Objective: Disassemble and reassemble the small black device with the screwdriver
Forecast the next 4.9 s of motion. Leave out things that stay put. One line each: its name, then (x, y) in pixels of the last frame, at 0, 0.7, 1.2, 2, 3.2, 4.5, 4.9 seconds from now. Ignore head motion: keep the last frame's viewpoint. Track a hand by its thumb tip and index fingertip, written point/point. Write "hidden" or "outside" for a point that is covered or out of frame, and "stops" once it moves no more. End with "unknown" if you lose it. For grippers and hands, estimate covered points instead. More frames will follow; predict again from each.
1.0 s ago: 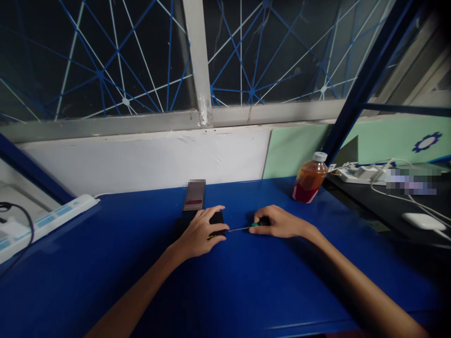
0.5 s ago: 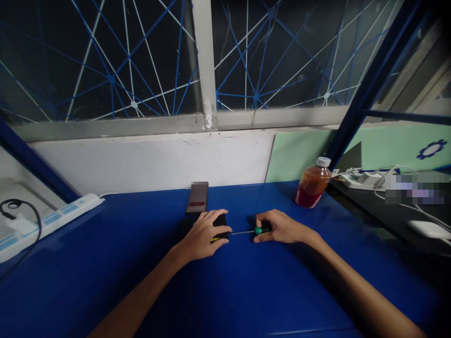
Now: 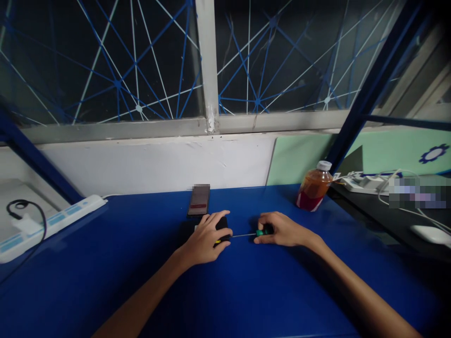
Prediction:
green-handled screwdriver: (257, 234) (257, 233) (258, 232) (270, 215) (270, 214) (268, 219) (265, 220)
small black device: (209, 232) (208, 232) (208, 232) (203, 231) (220, 230) (205, 255) (205, 251)
left hand: (227, 241)/(232, 238) (229, 247)/(232, 238) (230, 242)/(232, 238) (240, 226)/(239, 223) (233, 236)/(230, 219) (215, 233)/(219, 238) (208, 223)/(209, 232)
right hand: (255, 241)/(262, 234) (256, 245)/(262, 233) (257, 245)/(263, 231) (264, 222)/(275, 215) (266, 221)/(277, 217) (263, 224)/(273, 221) (262, 225)/(273, 226)

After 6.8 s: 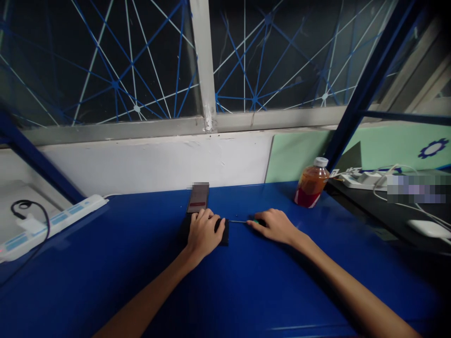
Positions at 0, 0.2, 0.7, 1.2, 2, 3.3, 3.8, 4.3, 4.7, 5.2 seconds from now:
left hand: (224, 219)/(221, 221) (224, 219)/(221, 221) (223, 220)/(222, 223) (223, 221)/(221, 223) (223, 221)/(221, 223) (229, 232)/(225, 220) (228, 250)/(228, 219) stops
right hand: (250, 222)/(256, 226) (252, 222)/(257, 224) (251, 223)/(262, 230) (252, 229)/(262, 225) (253, 229)/(260, 223) (253, 231)/(259, 223) (254, 229)/(260, 224) (253, 222)/(258, 226) (252, 230)/(260, 224) (253, 229)/(261, 223)

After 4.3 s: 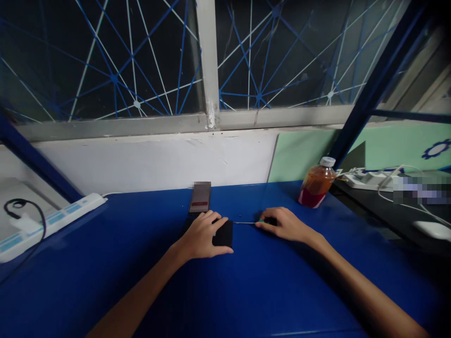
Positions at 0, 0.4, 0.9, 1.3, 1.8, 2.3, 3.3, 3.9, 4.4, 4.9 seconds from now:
green-handled screwdriver: (259, 223) (259, 224) (259, 222) (259, 221) (260, 221) (261, 222) (265, 219) (265, 220) (267, 218) (268, 216)
left hand: (234, 252)/(232, 220) (233, 254)/(231, 220) (234, 252)/(230, 220) (236, 255)/(231, 220) (236, 263)/(235, 220) (243, 270)/(243, 225) (244, 257)/(245, 223) (244, 256)/(245, 223) (244, 253)/(247, 223) (243, 252)/(244, 221)
right hand: (257, 223)/(262, 226) (256, 231)/(265, 225) (258, 230)/(265, 224) (258, 222)/(265, 225) (256, 228)/(263, 224) (256, 228)/(264, 226) (261, 222)/(269, 223) (261, 222)/(267, 220) (263, 219)/(269, 219) (264, 217)/(272, 219)

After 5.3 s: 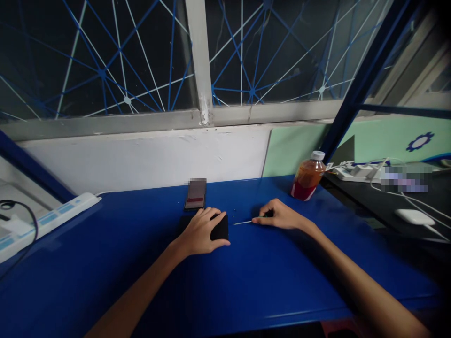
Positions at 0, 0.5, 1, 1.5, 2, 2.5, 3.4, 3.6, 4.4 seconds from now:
right hand: (254, 221)/(267, 227) (251, 225)/(266, 230) (250, 225)/(264, 230) (253, 228)/(260, 224) (252, 226)/(258, 226) (250, 223)/(258, 227) (251, 226)/(262, 232) (252, 237)/(260, 227) (252, 239)/(259, 227)

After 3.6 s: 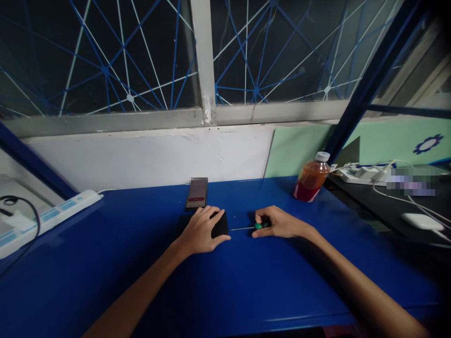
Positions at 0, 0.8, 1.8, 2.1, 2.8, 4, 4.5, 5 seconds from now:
right hand: (254, 238)/(262, 228) (254, 240)/(261, 228) (253, 222)/(262, 230) (256, 237)/(266, 233) (255, 237)/(268, 234) (255, 234)/(262, 227) (255, 227)/(259, 223) (253, 228)/(259, 223)

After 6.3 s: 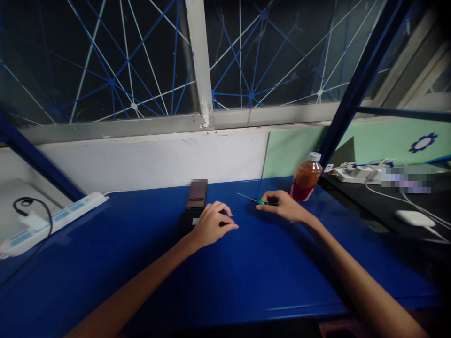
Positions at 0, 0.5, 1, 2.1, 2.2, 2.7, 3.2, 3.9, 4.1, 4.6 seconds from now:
small black device: (205, 220) (205, 220) (204, 222) (205, 227) (205, 226) (209, 225) (214, 222) (220, 219) stops
left hand: (239, 225)/(237, 227) (235, 221)/(234, 213) (206, 234)/(209, 218) (215, 245)/(209, 217) (214, 243)/(210, 217) (218, 238)/(214, 215) unknown
right hand: (257, 206)/(267, 208) (257, 208)/(266, 211) (257, 212)/(264, 212) (255, 212)/(261, 209) (256, 212)/(261, 209) (256, 211)/(259, 209) (256, 212)/(258, 208) (252, 209)/(254, 196) (241, 223)/(240, 199) (237, 233)/(232, 210)

